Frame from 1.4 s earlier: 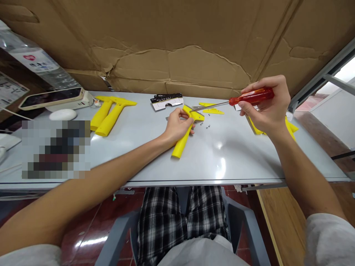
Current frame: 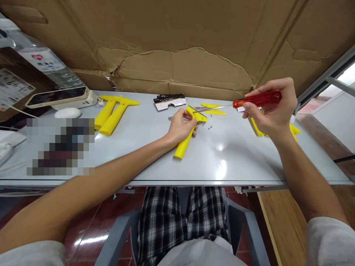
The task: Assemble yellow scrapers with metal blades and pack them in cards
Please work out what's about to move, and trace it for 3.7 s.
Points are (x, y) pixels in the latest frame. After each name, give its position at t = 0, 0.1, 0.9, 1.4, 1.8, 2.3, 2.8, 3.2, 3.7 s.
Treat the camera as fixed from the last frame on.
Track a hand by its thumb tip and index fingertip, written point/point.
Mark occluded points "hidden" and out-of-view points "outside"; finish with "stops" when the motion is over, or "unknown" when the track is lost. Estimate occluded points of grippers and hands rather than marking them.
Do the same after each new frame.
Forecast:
red-handled screwdriver: (239, 104) (238, 104) (239, 103) (239, 103) (239, 103) (238, 101) (229, 102) (220, 113) (218, 117)
left hand: (197, 121)/(191, 117) (196, 121)/(191, 117) (197, 121)/(192, 117) (197, 121)/(192, 117) (197, 120)/(190, 116) (196, 120)/(190, 115) (195, 115)/(196, 113) stops
right hand: (238, 112)/(257, 92) (240, 111)/(258, 93) (238, 112)/(259, 95) (241, 109)/(261, 89) (239, 109)/(259, 90) (243, 101)/(260, 88) (232, 104)/(246, 105) (224, 118)/(231, 121) (220, 119)/(226, 122)

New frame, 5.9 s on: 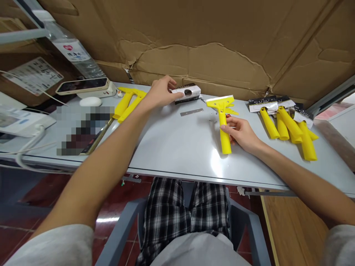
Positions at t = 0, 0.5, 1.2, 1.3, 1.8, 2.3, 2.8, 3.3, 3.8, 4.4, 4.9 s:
yellow scraper: (223, 120) (223, 121) (232, 115) (232, 115) (231, 115) (231, 115) (237, 112) (258, 103) (251, 105) (253, 104) (259, 104)
black and white packaging card: (186, 92) (189, 95) (214, 102) (214, 102) (212, 107) (211, 108) (211, 105) (217, 116) (223, 114) (223, 113) (225, 116)
left hand: (182, 99)/(178, 86) (186, 103)/(182, 86) (210, 113)/(205, 87) (207, 115)/(204, 89) (205, 119)/(207, 96) (205, 118)/(206, 96) (205, 116)/(205, 93) (208, 126)/(214, 103) (217, 125)/(216, 103) (216, 122)/(215, 99) (218, 126)/(220, 103)
right hand: (216, 128)/(220, 126) (217, 128)/(220, 127) (229, 115)/(230, 117) (229, 115)/(230, 117) (228, 116)/(228, 118) (227, 117)/(227, 118) (240, 114)/(229, 112) (255, 96)/(260, 103) (242, 103)/(250, 108) (252, 98)/(245, 105) (237, 113)/(244, 109)

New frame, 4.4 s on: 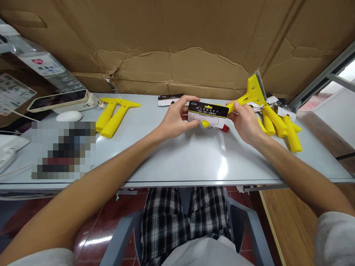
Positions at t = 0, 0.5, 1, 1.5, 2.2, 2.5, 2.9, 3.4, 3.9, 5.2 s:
yellow scraper: (236, 104) (241, 103) (237, 107) (229, 110) (222, 109) (223, 108) (221, 106) (224, 104) (226, 104) (218, 108)
black and white packaging card: (208, 115) (210, 118) (210, 117) (209, 128) (207, 125) (208, 122) (208, 120) (207, 117) (210, 117) (219, 108)
left hand: (203, 124)/(200, 102) (206, 128)/(204, 105) (210, 121)/(202, 117) (218, 135)/(212, 126) (215, 133)/(203, 120) (213, 128)/(210, 122) (212, 127)/(210, 121) (212, 124)/(212, 122) (211, 124)/(211, 133) (218, 128)/(213, 140)
right hand: (233, 98)/(229, 106) (220, 114)/(229, 109) (219, 112)/(227, 109) (213, 117)/(217, 113) (211, 126)/(211, 113) (213, 119)/(215, 111) (211, 122)/(209, 117) (212, 120)/(211, 113) (212, 118)/(213, 113) (219, 109)/(216, 112)

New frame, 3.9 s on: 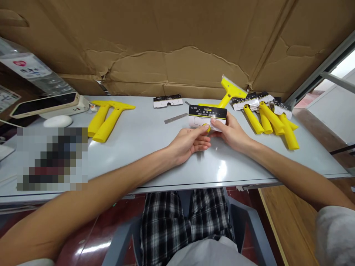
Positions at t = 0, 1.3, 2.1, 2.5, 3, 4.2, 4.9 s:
yellow scraper: (223, 104) (216, 109) (218, 127) (211, 143) (211, 140) (195, 145) (188, 138)
black and white packaging card: (207, 117) (217, 109) (224, 107) (210, 121) (206, 116) (188, 126) (187, 120)
left hand: (209, 124)/(209, 133) (216, 129)/(212, 140) (226, 160)/(215, 157) (212, 122)/(208, 124) (206, 118)/(204, 119) (188, 128)/(186, 124) (180, 121)/(188, 115)
right hand: (210, 118)/(210, 113) (216, 110)/(213, 113) (223, 108)/(232, 99) (208, 127)/(215, 111) (206, 134)/(214, 111) (191, 145)/(186, 129) (187, 135)/(185, 127)

